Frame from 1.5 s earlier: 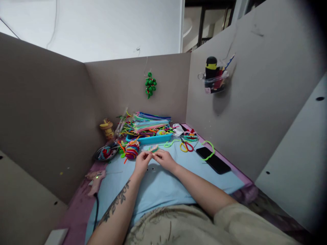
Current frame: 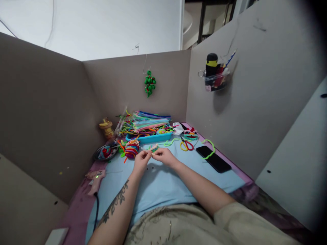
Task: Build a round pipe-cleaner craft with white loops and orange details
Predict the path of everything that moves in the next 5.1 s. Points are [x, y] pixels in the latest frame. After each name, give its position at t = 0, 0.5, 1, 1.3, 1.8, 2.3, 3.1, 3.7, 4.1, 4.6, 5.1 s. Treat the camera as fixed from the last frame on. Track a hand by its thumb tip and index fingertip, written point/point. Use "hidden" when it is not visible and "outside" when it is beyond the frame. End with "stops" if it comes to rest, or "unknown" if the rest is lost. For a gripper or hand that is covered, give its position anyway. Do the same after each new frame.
right hand: [152, 156]/[155, 160] [153, 154]/[154, 158] [155, 153]/[156, 156] [155, 154]/[156, 156] [153, 157]/[151, 151] [155, 153]/[154, 155] [157, 154]/[156, 155] [155, 155]/[154, 158] [158, 152]/[156, 154] [158, 152]/[157, 154] [157, 155]/[157, 155]

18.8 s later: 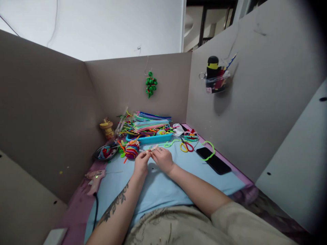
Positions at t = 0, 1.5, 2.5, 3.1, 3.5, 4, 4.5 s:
cream-white coiled pipe cleaner: [150, 152] [151, 154] [150, 153] [143, 153] [133, 150] [153, 153] [159, 151]
left hand: [150, 152]/[151, 153] [149, 153]/[149, 152] [147, 151]/[148, 150] [137, 148]/[137, 147] [129, 147]/[128, 145] [153, 154]/[152, 150] [142, 158]/[140, 158]
right hand: [151, 154]/[152, 155] [151, 157]/[152, 161] [152, 157]/[152, 158] [155, 159]/[154, 161] [169, 149]/[167, 150] [154, 157]/[152, 151] [159, 151]/[158, 151]

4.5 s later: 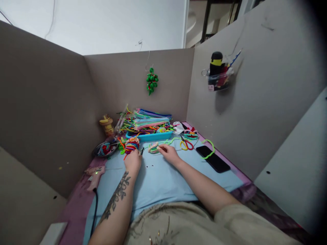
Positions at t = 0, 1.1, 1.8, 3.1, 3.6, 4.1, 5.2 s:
cream-white coiled pipe cleaner: [159, 148] [154, 152] [156, 152] [154, 153] [154, 154] stops
left hand: [141, 155]/[139, 155] [154, 153]/[155, 154] [154, 152]/[155, 154] [153, 153]/[153, 153] [153, 153]/[153, 154] [155, 154]/[155, 154] [156, 157]/[155, 157]
right hand: [159, 149]/[158, 148] [156, 153]/[154, 152] [158, 152]/[156, 152] [155, 155]/[154, 153] [155, 155]/[154, 157] stops

